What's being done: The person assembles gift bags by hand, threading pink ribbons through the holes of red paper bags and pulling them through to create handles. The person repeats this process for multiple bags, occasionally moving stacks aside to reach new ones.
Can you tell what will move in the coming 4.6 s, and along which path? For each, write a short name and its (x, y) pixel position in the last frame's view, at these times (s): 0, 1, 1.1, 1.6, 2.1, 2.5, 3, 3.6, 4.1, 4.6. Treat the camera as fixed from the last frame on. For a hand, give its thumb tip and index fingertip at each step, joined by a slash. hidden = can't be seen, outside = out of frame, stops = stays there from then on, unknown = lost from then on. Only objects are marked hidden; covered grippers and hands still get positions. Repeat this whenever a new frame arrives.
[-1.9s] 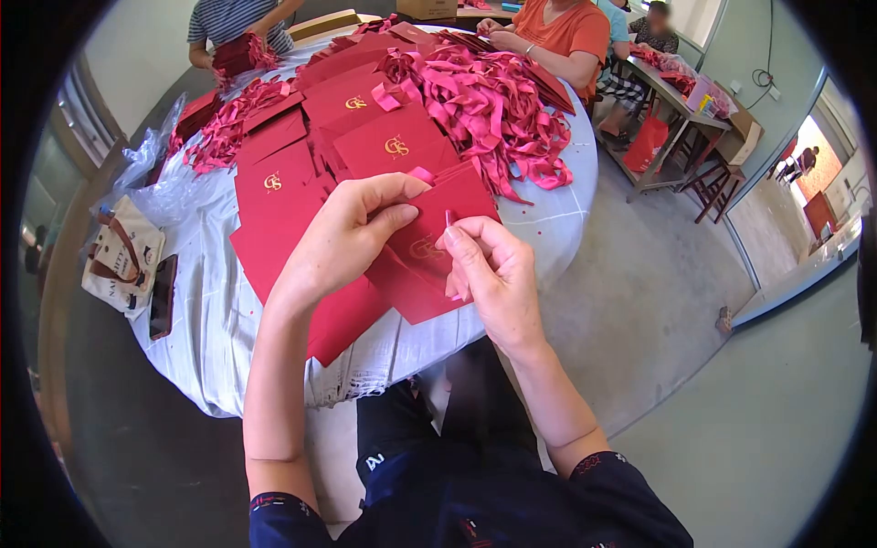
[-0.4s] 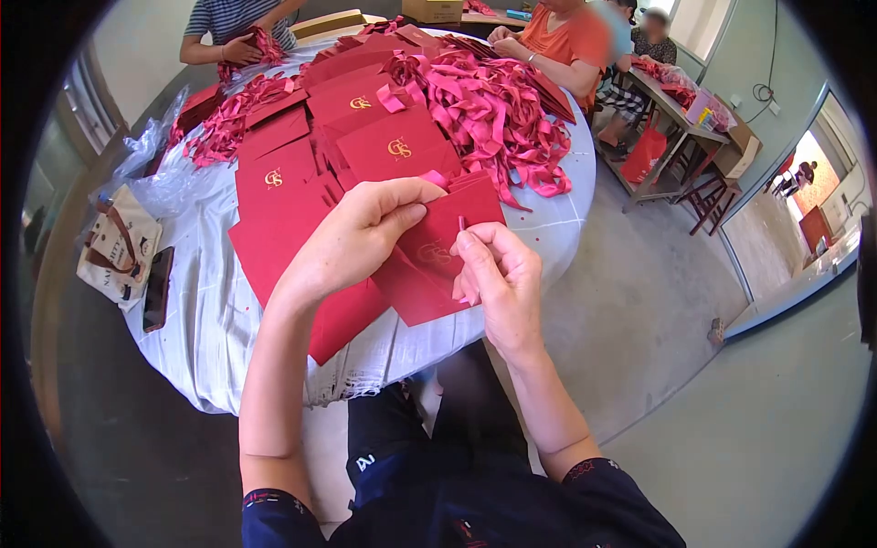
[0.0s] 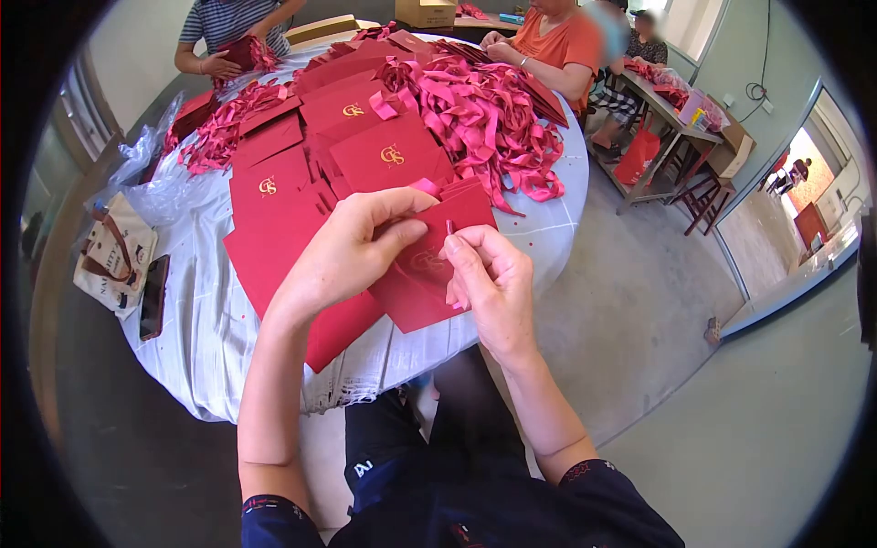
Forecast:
red paper gift bag with gold logo: (429, 260) (479, 246) (481, 246) (480, 261) (483, 274) (484, 272) (486, 260) (496, 282) (505, 278) (497, 279)
pink satin ribbon: (452, 247) (489, 303) (485, 297) (499, 246) (496, 285) (499, 287) (497, 181) (493, 207) (504, 215) (512, 214)
left hand: (420, 226)/(433, 212) (455, 268)/(473, 239) (455, 269)/(474, 239) (461, 258)/(468, 228) (460, 264)/(465, 239) (459, 268)/(463, 244) (454, 273)/(468, 253) (490, 277)/(470, 267) (497, 277)/(472, 276) (497, 265)/(470, 264)
right hand: (451, 237)/(444, 252) (483, 252)/(480, 264) (479, 245)/(478, 251) (486, 245)/(490, 217) (487, 255)/(483, 247) (473, 259)/(472, 246) (507, 115)/(492, 125) (495, 262)/(474, 226) (487, 212)/(489, 212) (494, 227)/(486, 230)

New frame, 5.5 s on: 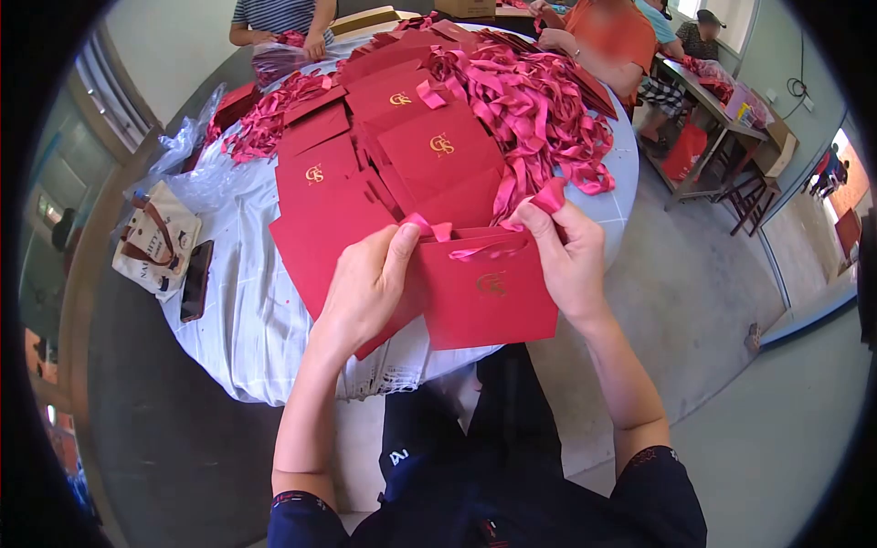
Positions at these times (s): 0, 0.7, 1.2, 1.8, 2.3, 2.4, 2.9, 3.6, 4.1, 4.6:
red paper gift bag with gold logo: (488, 289) (485, 311) (488, 314) (501, 344) (500, 343) (497, 344) (477, 348) (485, 350) (389, 317) (234, 193)
pink satin ribbon: (518, 230) (501, 248) (493, 254) (519, 273) (510, 270) (509, 266) (526, 255) (527, 276) (423, 232) (209, 168)
left hand: (412, 227)/(402, 253) (463, 232)/(458, 256) (452, 225)/(452, 241) (462, 261)/(464, 273) (448, 255)/(450, 270) (445, 254)/(448, 268) (414, 209)/(440, 218) (433, 186)/(461, 204) (333, 295)/(334, 250) (189, 188)/(186, 186)
right hand: (526, 205)/(516, 213) (507, 228)/(510, 228) (504, 229)/(509, 240) (529, 273)/(504, 275) (511, 259)/(510, 258) (507, 257)/(508, 257) (517, 257)/(503, 243) (559, 208)/(533, 218) (440, 148)/(425, 154) (422, 200)/(419, 173)

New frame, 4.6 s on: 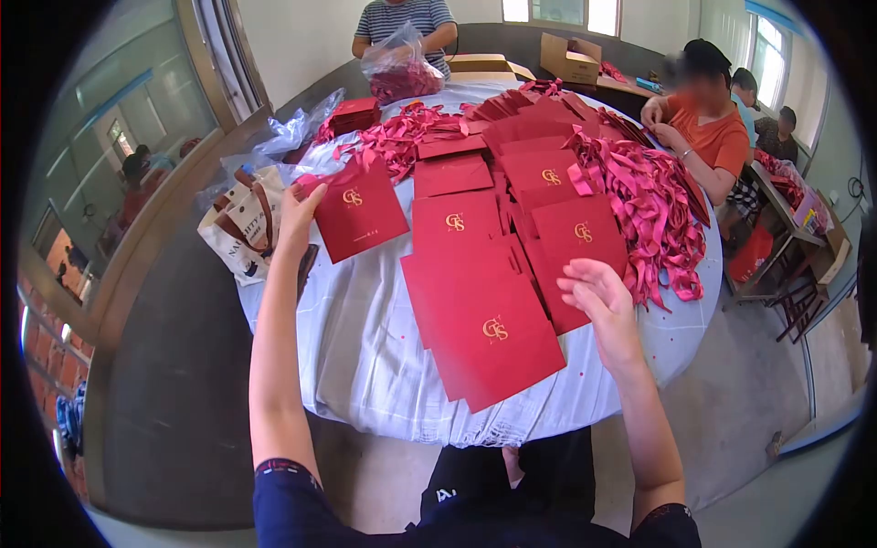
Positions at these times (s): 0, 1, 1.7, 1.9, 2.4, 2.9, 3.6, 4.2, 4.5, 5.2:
pink satin ribbon: (340, 175) (355, 196) stops
red paper gift bag with gold logo: (493, 333) (493, 333) (523, 355) (557, 362) (587, 360) (642, 351) (583, 349) (598, 345) (640, 336) (693, 338)
pink satin ribbon: hidden hidden (658, 295) (661, 297) (613, 407) (599, 407) (573, 403) (574, 407) (580, 411) (591, 413)
left hand: (314, 188)/(308, 183) (460, 301)/(457, 276) (474, 327)/(465, 307) (497, 331)/(492, 312) (553, 339)/(560, 322) (542, 324)/(551, 311) (531, 308)/(535, 303) (548, 321)/(550, 305) (565, 330)/(572, 314) (591, 335)/(603, 318)
right hand: (577, 287)/(575, 261) (640, 308)/(647, 300) (662, 276)/(662, 267) (666, 273)/(666, 259) (652, 325)/(646, 313) (585, 327)/(588, 302) (576, 326)/(570, 311) (572, 325)/(576, 323) (586, 331)/(591, 331) (600, 331)/(609, 330)

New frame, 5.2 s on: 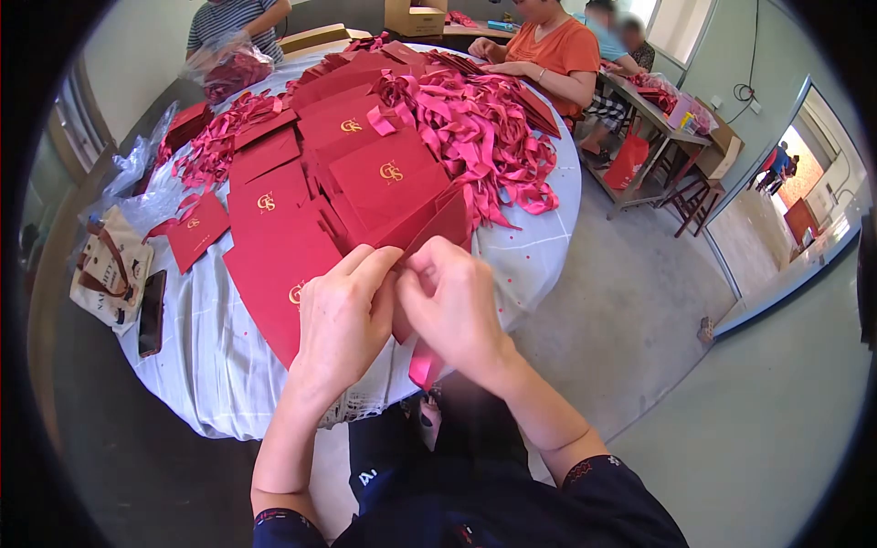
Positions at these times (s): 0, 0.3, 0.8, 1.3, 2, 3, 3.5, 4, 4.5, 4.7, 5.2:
red paper gift bag with gold logo: (428, 249) (421, 260) (407, 298) (432, 292) (451, 280) (427, 265) (431, 261) (454, 259) (461, 263) (467, 274) (465, 290)
pink satin ribbon: (426, 363) (434, 359) (430, 351) (433, 351) (392, 263) (424, 295) (461, 297) (492, 292) (503, 299) (481, 313) (476, 335)
left hand: (389, 278)/(397, 256) (384, 276)/(393, 254) (385, 285)/(377, 261) (408, 298)/(402, 278) (419, 307)/(430, 287) (394, 273)/(399, 255) (383, 261)/(392, 240) (417, 242)/(416, 227) (449, 238)/(452, 220) (453, 249)/(460, 233) (454, 268)/(466, 251)
right hand: (406, 270)/(417, 266) (411, 267)/(415, 257) (408, 277)/(407, 263) (407, 277)/(414, 270) (326, 168)/(322, 174) (442, 323)/(446, 319) (529, 342)/(521, 339) (563, 329)/(566, 321) (614, 307)/(594, 303) (515, 281)/(496, 287) (478, 276)/(475, 290)

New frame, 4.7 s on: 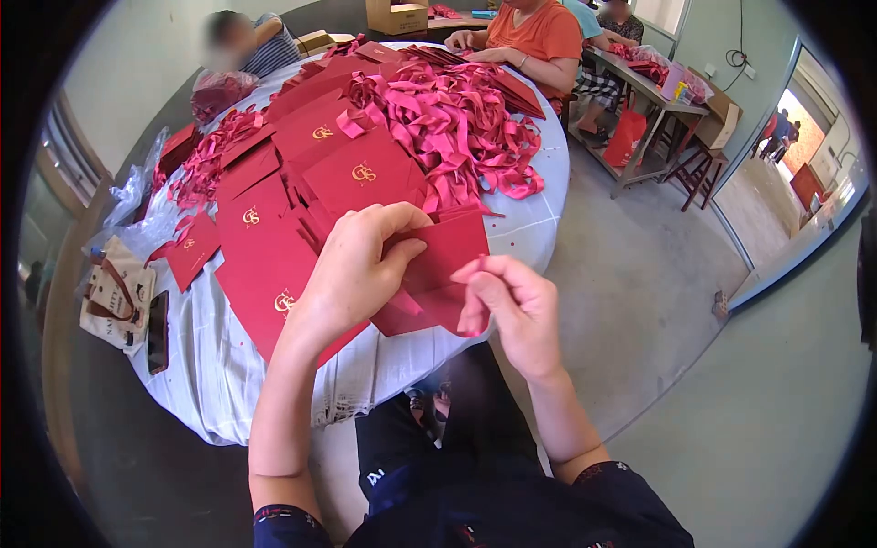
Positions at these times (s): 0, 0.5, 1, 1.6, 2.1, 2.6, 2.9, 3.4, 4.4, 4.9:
red paper gift bag with gold logo: (430, 269) (427, 285) (441, 261) (439, 256) (439, 251) (435, 250) (430, 270) (438, 285) (457, 270) (430, 267)
pink satin ribbon: (445, 308) (442, 332) (455, 344) (463, 338) (460, 330) (449, 309) (437, 296) (449, 296) (436, 270) (440, 193)
left hand: (413, 245)/(419, 227) (414, 264)/(425, 246) (425, 285)/(441, 263) (417, 290)/(439, 260) (415, 286)/(439, 254) (415, 281)/(437, 247) (416, 268)/(423, 240) (417, 267)/(420, 243) (424, 281)/(437, 270) (423, 264)/(413, 254)
right hand: (478, 272)/(460, 280) (438, 270)/(439, 285) (446, 280)/(447, 299) (444, 277)/(444, 291) (448, 276)/(449, 294) (440, 269)/(444, 264) (443, 263)/(450, 232) (443, 266)/(442, 256) (405, 199)/(406, 210) (474, 143)/(410, 178)

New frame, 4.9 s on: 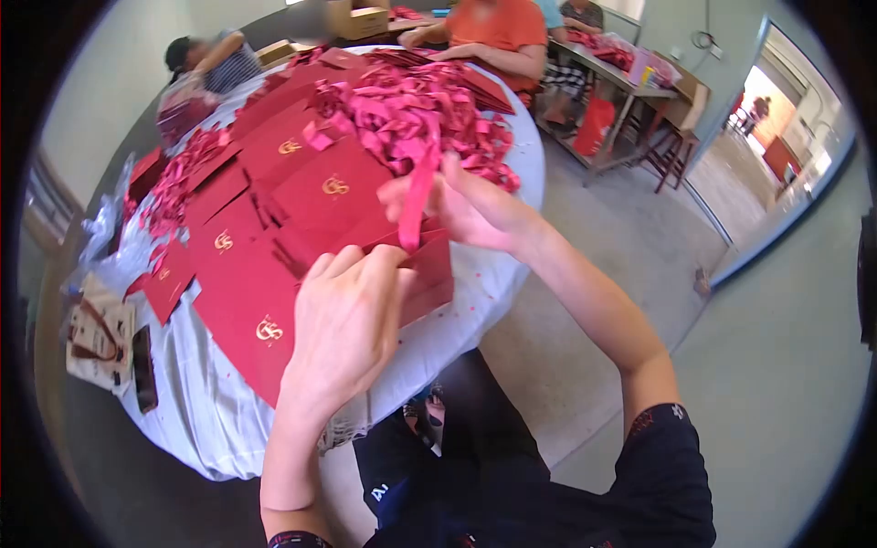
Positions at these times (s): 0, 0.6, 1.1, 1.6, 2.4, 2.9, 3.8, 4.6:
red paper gift bag with gold logo: (417, 284) (421, 283) (411, 326) (399, 333) (378, 341) (406, 179) (389, 325) (378, 331)
pink satin ribbon: (418, 203) (414, 229) (409, 219) (387, 280) (349, 292) (405, 173) (425, 253) (378, 306)
left hand: (409, 282)/(397, 272) (421, 284)/(404, 287) (395, 281)/(390, 275) (354, 309)/(341, 283) (301, 285)/(266, 252) (324, 290)/(311, 246) (320, 303)/(314, 272) (307, 361)/(326, 337)
right hand: (452, 148)/(385, 189) (403, 203)/(398, 230) (403, 190)/(408, 215) (396, 209)/(400, 223) (426, 244)/(385, 265) (419, 286)/(393, 234) (365, 189)/(381, 218) (408, 286)/(403, 276)

